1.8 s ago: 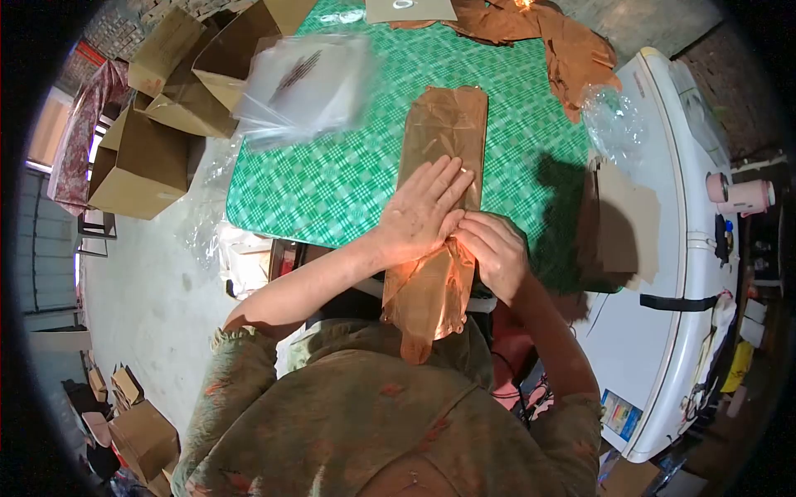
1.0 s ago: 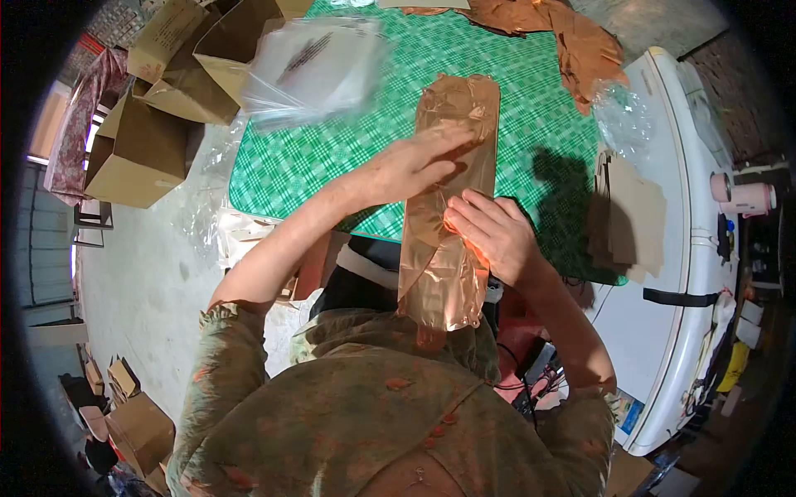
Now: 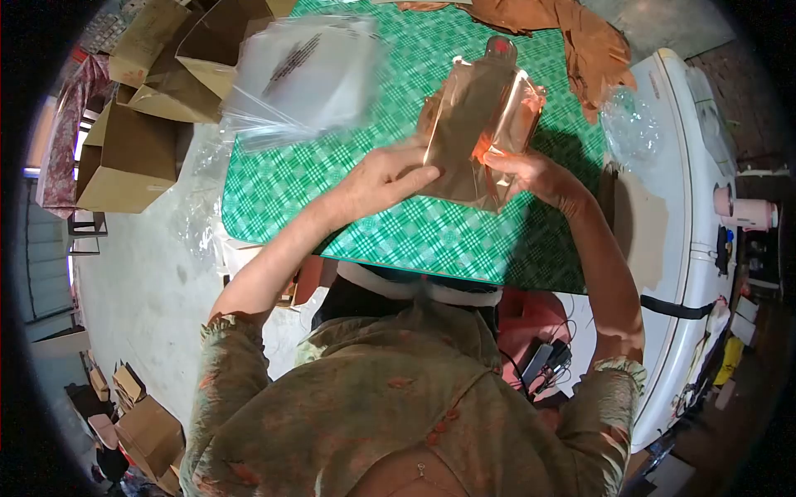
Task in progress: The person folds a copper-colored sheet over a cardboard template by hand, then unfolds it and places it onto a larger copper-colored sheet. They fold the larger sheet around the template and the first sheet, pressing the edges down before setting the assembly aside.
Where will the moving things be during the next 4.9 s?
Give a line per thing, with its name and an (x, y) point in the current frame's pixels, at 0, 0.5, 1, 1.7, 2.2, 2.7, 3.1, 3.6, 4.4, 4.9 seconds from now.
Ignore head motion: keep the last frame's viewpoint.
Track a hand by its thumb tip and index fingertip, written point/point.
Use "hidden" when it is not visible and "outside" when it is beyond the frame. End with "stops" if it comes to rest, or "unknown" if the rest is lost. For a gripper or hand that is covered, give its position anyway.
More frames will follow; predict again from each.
copper-colored foil sheet: (479, 134) (474, 134) (469, 132) (461, 131) (461, 129) (461, 136) (463, 138) (467, 136) stops
left hand: (436, 180)/(440, 165) (424, 199)/(417, 180) (418, 187)/(408, 183) (421, 174)/(409, 178) (461, 190)/(468, 131) (462, 195)/(472, 141) (458, 193)/(479, 147) (463, 196)/(478, 149) (471, 179)/(485, 132) (472, 181)/(483, 135)
right hand: (491, 157)/(473, 151) (487, 151)/(473, 145) (481, 149)/(469, 144) (472, 151)/(464, 146) (471, 155)/(454, 135) (481, 181)/(466, 146) (494, 202)/(505, 198) (492, 196)/(504, 200) (512, 189)/(514, 174) (495, 184)/(491, 156)

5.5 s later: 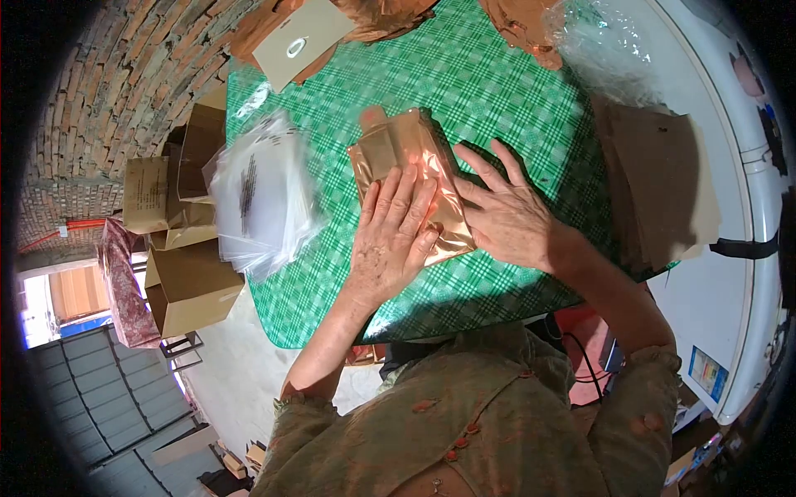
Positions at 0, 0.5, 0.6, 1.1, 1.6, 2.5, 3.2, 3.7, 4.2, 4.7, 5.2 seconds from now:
right hand: (472, 221)/(452, 199) (476, 232)/(461, 216) (474, 231)/(459, 215) (479, 243)/(471, 224) (469, 242)/(470, 202) (456, 246)/(460, 232) (452, 220)/(444, 178) (440, 171)/(428, 140) (382, 197)/(358, 171) (401, 142)/(407, 113) (403, 141)/(431, 135)

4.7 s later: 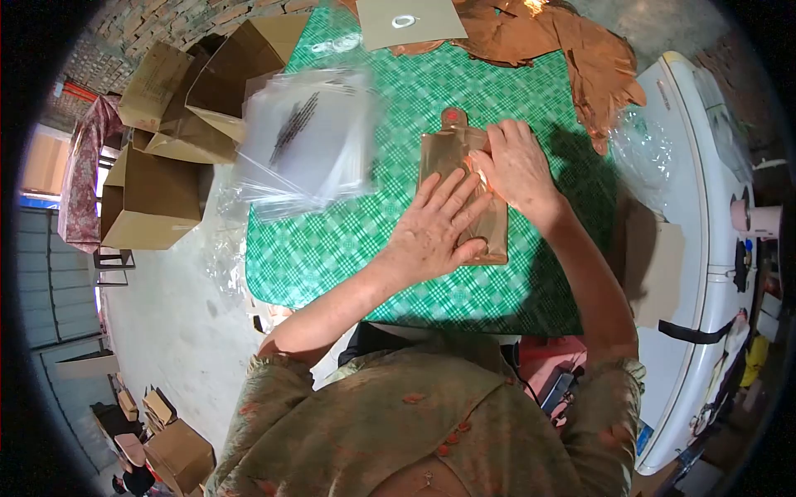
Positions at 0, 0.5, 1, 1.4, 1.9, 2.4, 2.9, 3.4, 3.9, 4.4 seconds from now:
copper-colored foil sheet: (463, 195) (464, 194) (466, 189) (456, 264) (463, 311) (462, 309) (465, 283) stops
left hand: (481, 246)/(490, 192) (481, 245)/(489, 196) (479, 243)/(484, 180) (434, 261)/(403, 178) (419, 335)/(442, 322) (424, 331)/(436, 320) (429, 316)/(421, 308) (430, 305)/(420, 306) stops
right hand: (474, 154)/(490, 133) (479, 154)/(496, 159) (493, 167)/(494, 175) (513, 262)/(509, 254) (496, 340)/(491, 327) (501, 336)/(493, 325) (502, 309)/(501, 300) (500, 304)/(504, 303) (498, 306)/(503, 300) (495, 309)/(501, 301)

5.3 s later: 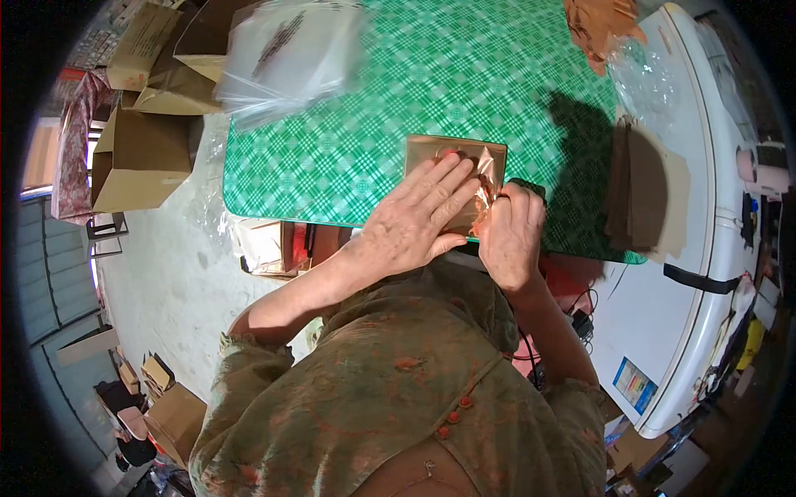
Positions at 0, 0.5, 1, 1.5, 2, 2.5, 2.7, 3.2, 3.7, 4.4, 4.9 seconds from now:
copper-colored foil sheet: (453, 186) (453, 186) (454, 184) (455, 185) (453, 182) (450, 182) (449, 181) (451, 183) (454, 185) (449, 203) (404, 153)
left hand: (462, 240)/(474, 180) (465, 245)/(473, 176) (466, 248)/(476, 180) (457, 251)/(470, 187) (446, 249)/(462, 190) (437, 234)/(451, 205) (438, 230)/(452, 204) (436, 229)/(467, 186) (437, 226)/(468, 187) (423, 241)/(460, 198) (350, 166)/(366, 193)
right hand: (485, 216)/(493, 205) (497, 218)/(510, 194) (459, 248)/(474, 198) (470, 245)/(474, 200) (449, 210)/(458, 145) (429, 188)/(410, 135) (424, 184)/(408, 134) (488, 160)/(474, 131) (515, 175)/(498, 146) (461, 1)/outside outside

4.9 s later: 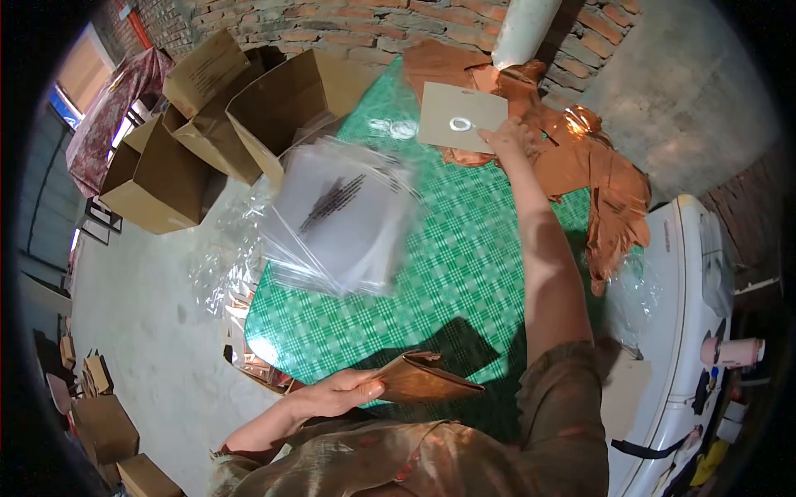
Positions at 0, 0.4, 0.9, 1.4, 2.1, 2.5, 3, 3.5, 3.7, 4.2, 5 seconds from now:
copper-colored foil sheet: (423, 379) (402, 369) (387, 369) (415, 402) (484, 382) (495, 360) (494, 344) (493, 345) (490, 339) (488, 345) (495, 348)
beige cardboard backing card with hang slot: (463, 119) (461, 124) (490, 133) (492, 296) (487, 336) (483, 329) (485, 324) (482, 322) (482, 323) (481, 323) (488, 330)
left hand: (381, 385)/(383, 396) (360, 372)/(371, 378) (341, 372)/(350, 381) (382, 385)/(393, 383) (491, 352)/(493, 345) (477, 335)/(478, 333) (468, 315)/(471, 326) (465, 332)/(454, 344) (482, 363)/(485, 337) (491, 394)/(510, 354) (491, 391)/(507, 353)
right hand: (478, 132)/(513, 124) (480, 139)/(507, 130) (530, 140)/(533, 145) (536, 303)/(546, 294) (518, 343)/(513, 338) (525, 320)/(518, 320) (529, 297)/(523, 298) (518, 294)/(521, 295) (518, 296)/(521, 295) (518, 297)/(522, 299) (549, 316)/(553, 298)

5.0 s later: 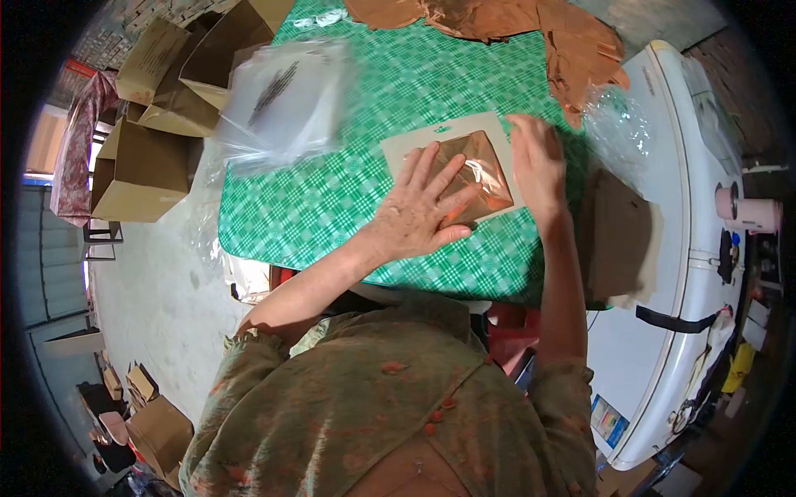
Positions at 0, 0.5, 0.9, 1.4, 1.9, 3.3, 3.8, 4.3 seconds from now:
copper-colored foil sheet: (459, 180) (462, 182) (461, 184) (460, 183) (457, 180) (429, 275) stops
beige cardboard backing card with hang slot: (454, 170) (457, 172) (456, 175) (454, 175) (452, 173) (427, 268) (429, 267) (431, 263)
left hand: (468, 233)/(476, 187) (460, 218)/(474, 183) (456, 210)/(471, 174) (473, 177)/(483, 133) (470, 181)/(473, 135) (441, 282)/(461, 244) (439, 275)/(456, 234) (311, 109)/(296, 98)
right hand: (511, 134)/(510, 116) (475, 176)/(472, 141) (477, 175)/(470, 140) (476, 175)/(474, 143) (498, 178)/(505, 141) (447, 293)/(411, 282) (434, 285)/(419, 282) (435, 285)/(428, 303)

